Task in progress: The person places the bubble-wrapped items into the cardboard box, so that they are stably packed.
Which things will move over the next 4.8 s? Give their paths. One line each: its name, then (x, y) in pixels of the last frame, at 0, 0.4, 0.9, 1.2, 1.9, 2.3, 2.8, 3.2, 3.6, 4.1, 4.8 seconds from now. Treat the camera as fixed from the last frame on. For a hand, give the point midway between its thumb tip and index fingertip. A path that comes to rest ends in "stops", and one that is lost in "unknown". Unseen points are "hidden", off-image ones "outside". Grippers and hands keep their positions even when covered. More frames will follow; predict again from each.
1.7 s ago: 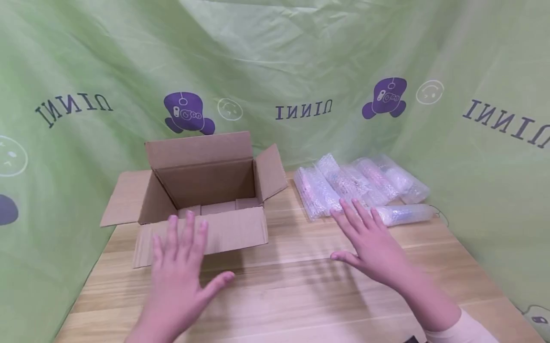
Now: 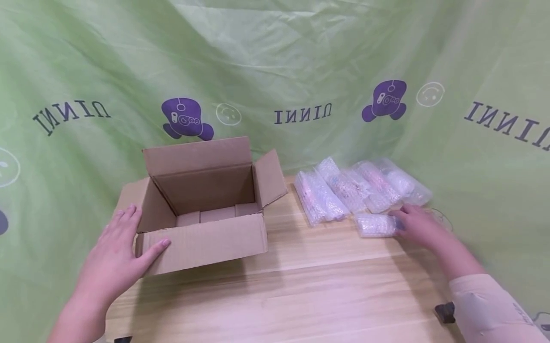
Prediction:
bubble-wrapped tube with yellowish contents: (394, 225) (394, 226) (388, 210) (370, 194) (325, 156) (283, 135) (233, 123) (201, 145) (198, 162) (202, 182) (215, 215)
right hand: (394, 225) (395, 228) (391, 210) (375, 193) (327, 156) (286, 133) (237, 120) (207, 145) (199, 163) (204, 181) (206, 169)

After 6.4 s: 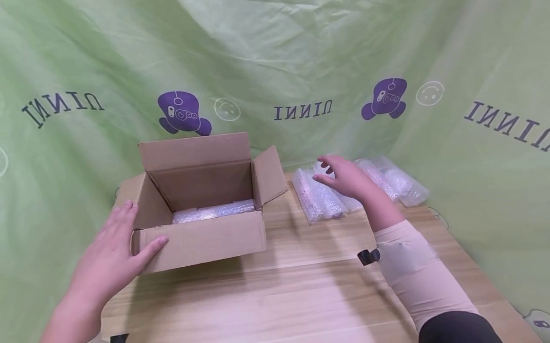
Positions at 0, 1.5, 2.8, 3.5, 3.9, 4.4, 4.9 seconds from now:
bubble-wrapped tube with pink contents: (306, 196) (305, 195) (315, 184) (316, 143) (290, 129) (243, 137) (207, 180)
right hand: (316, 168) (312, 200) (325, 182) (331, 142) (307, 130) (261, 135) (224, 174)

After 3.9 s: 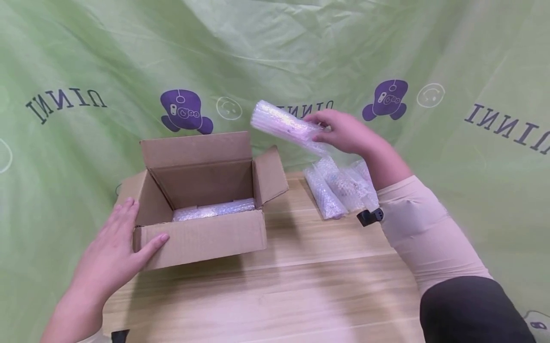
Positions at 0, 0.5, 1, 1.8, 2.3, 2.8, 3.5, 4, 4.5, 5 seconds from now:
bubble-wrapped tube with pink contents: (291, 129) (244, 135) (208, 178) (218, 209) stops
right hand: (308, 129) (263, 134) (225, 172) (223, 195) (238, 163) (278, 136) (311, 165) (320, 186) (320, 194) (320, 194)

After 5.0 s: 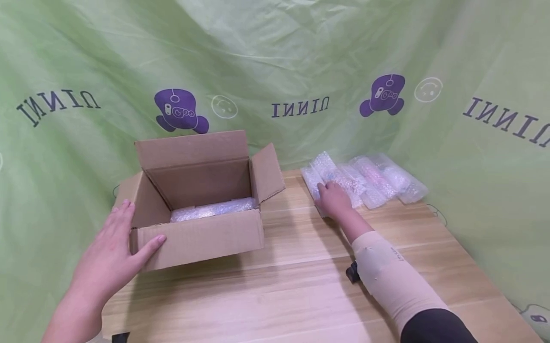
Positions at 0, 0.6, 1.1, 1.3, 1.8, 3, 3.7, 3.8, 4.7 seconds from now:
slim whitish bubble-wrapped tube: (319, 190) (314, 191) (315, 174) (314, 166) (301, 138) (202, 171) (203, 198) (202, 198) (212, 208)
right hand: (318, 192) (318, 193) (319, 177) (319, 168) (306, 140) (213, 174) (209, 199) (208, 200) (256, 138)

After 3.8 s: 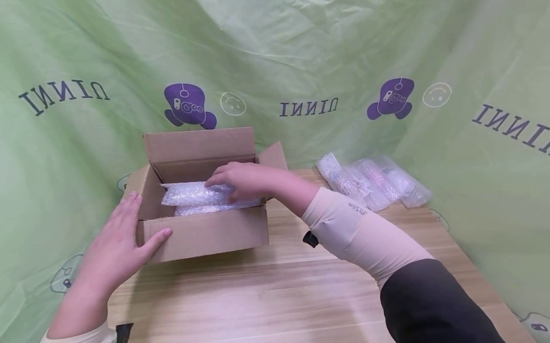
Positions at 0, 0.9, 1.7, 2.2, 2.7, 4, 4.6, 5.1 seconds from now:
slim whitish bubble-wrapped tube: (210, 194) (219, 204) stops
bubble-wrapped tube with reddish pattern: (340, 179) (340, 179) (340, 179) (340, 179) (341, 179) (335, 176) (325, 158) (311, 139)
right hand: (215, 196) (265, 136) (329, 167) (336, 181) (339, 186) (335, 176) (330, 158) (320, 139)

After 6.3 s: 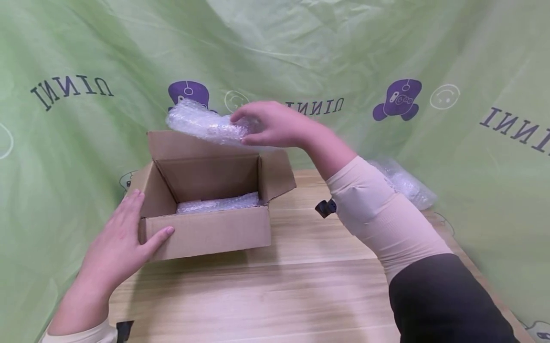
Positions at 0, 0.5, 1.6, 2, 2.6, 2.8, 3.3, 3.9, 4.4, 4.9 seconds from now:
bubble-wrapped tube with reddish pattern: (222, 129) (206, 155) (215, 193) stops
right hand: (236, 132) (219, 158) (230, 160) (247, 153) (304, 144) (322, 150) (354, 167) (366, 186) (367, 192) (367, 190)

